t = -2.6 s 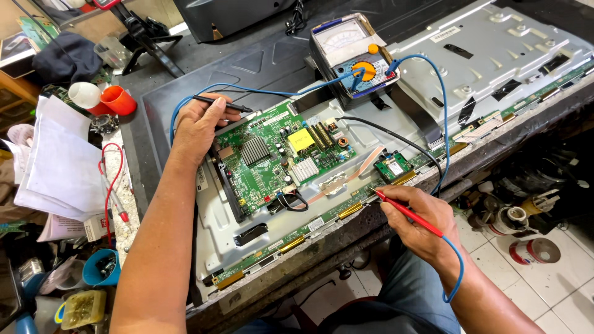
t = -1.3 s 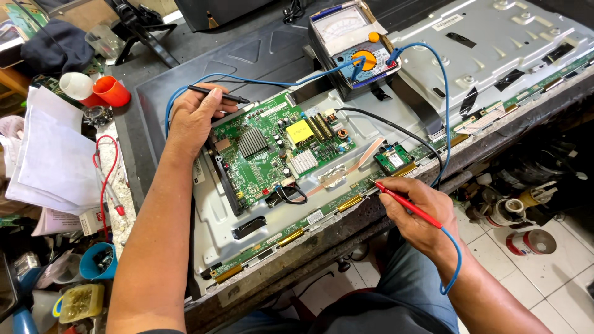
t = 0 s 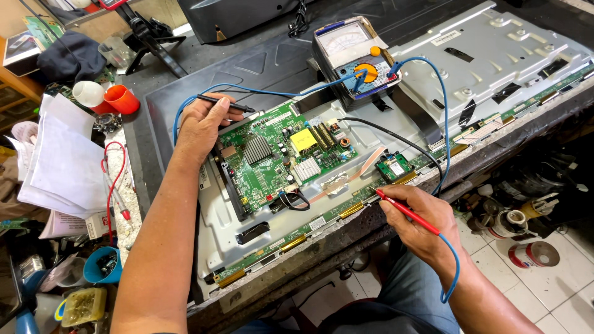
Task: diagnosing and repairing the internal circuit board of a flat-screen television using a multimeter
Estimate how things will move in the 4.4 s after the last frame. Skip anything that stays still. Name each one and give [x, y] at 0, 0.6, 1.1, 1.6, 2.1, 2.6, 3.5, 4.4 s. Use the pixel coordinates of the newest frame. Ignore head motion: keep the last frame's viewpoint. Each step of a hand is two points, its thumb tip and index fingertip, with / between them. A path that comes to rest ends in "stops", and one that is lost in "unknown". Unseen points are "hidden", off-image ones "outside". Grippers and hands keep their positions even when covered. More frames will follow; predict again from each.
red multimeter probe with blue lead: [408, 213] [424, 221] [420, 227] [398, 225] [397, 226] [397, 226] [468, 215] [491, 172]
right hand: [383, 204]/[384, 192] [393, 208]/[398, 196] [402, 215]/[391, 202] [378, 233]/[380, 195] [374, 240]/[378, 195] [374, 236]/[378, 195] [438, 205]/[446, 187] [460, 170]/[476, 138]

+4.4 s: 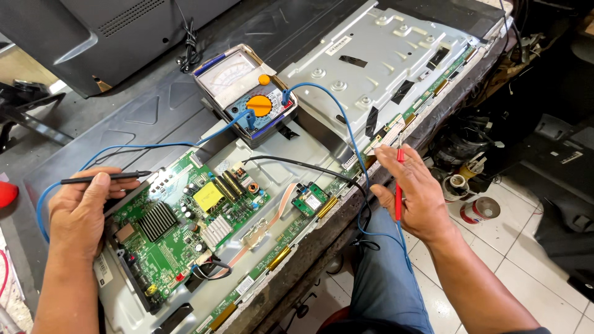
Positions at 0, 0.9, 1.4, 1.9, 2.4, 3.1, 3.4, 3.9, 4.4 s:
red multimeter probe with blue lead: [399, 185] [388, 177] [389, 181] [393, 175] [426, 165] [459, 123] [453, 122] stops
left hand: [105, 174]/[119, 174] [101, 175]/[116, 174] [97, 176]/[114, 175] [96, 177]/[112, 177] stops
right hand: [372, 187]/[378, 153] [366, 184]/[367, 149] [366, 188]/[370, 151] [370, 177]/[373, 146] [403, 164]/[401, 136] [435, 115]/[429, 114] [428, 116]/[426, 112] [426, 117]/[422, 113] [423, 118]/[420, 114]

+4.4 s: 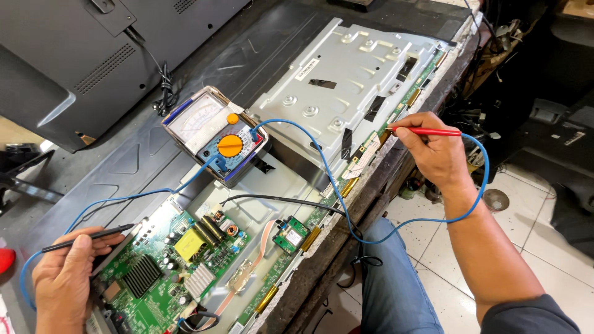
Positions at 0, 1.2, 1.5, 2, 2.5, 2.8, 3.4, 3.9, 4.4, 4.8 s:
red multimeter probe with blue lead: [426, 131] [429, 136] [422, 138] [425, 137] [425, 137] [423, 139] [427, 139] [426, 138] [424, 140] [466, 107]
right hand: [400, 129]/[397, 125] [401, 133]/[400, 127] [396, 136]/[394, 129] [398, 135]/[397, 130] [397, 135]/[397, 129] [397, 138]/[395, 131] [396, 136]/[396, 130] [397, 134]/[395, 130] [397, 139]/[395, 133] [439, 101]/[439, 101]

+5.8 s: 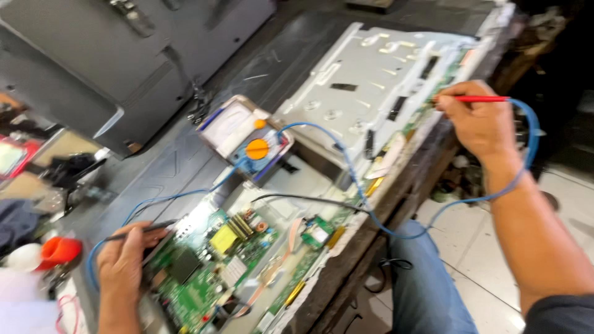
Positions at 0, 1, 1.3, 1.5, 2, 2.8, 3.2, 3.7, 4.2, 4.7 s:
red multimeter probe with blue lead: [473, 98] [472, 98] [474, 97] [472, 96] [470, 97] [465, 94] [502, 86] [512, 60] [503, 62] [500, 60]
right hand: [442, 100]/[442, 96] [444, 97]/[446, 94] [448, 96]/[449, 94] [448, 96]/[447, 94] [445, 97]/[445, 95] [447, 91]/[445, 89] [472, 81]/[473, 82] [488, 56]/[488, 56] [477, 58]/[477, 60] [473, 58]/[474, 59]

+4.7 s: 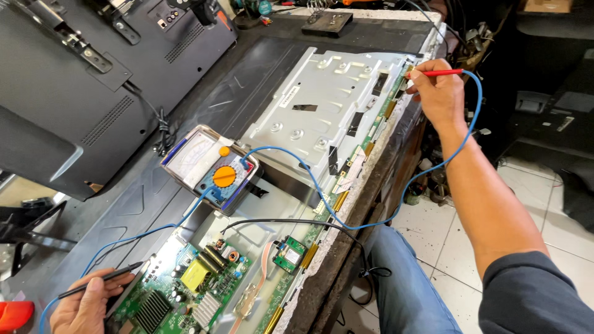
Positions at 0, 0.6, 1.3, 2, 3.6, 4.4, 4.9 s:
red multimeter probe with blue lead: [435, 72] [435, 72] [436, 72] [429, 70] [411, 71] [410, 68] [421, 65]
right hand: [413, 72]/[415, 73] [418, 70]/[416, 69] [416, 70]/[415, 73] [420, 67]/[421, 64] [415, 67]/[410, 64] [411, 64]/[410, 63] [416, 62]/[414, 61]

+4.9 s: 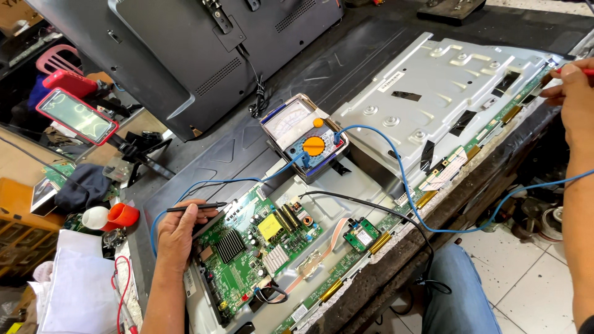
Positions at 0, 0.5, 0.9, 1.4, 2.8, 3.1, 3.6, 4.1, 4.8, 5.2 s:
red multimeter probe with blue lead: [575, 71] outside outside [553, 140] outside outside stops
black multimeter probe with blue lead: [196, 207] [193, 211] [191, 209] [198, 206] [212, 213] [216, 207] [213, 207] [196, 209] [200, 205] [203, 210]
left hand: [194, 206]/[205, 203] [191, 207]/[202, 208] [189, 207]/[199, 207] [194, 205]/[204, 204] [193, 215]/[215, 211] [200, 209]/[221, 204] [198, 209]/[218, 200] [197, 209]/[206, 207] [198, 203]/[206, 201] [196, 212]/[205, 201]
right hand: [569, 67]/[567, 65] [575, 70]/[573, 73] [578, 70]/[576, 72] [509, 133]/[509, 131] outside outside outside outside outside outside

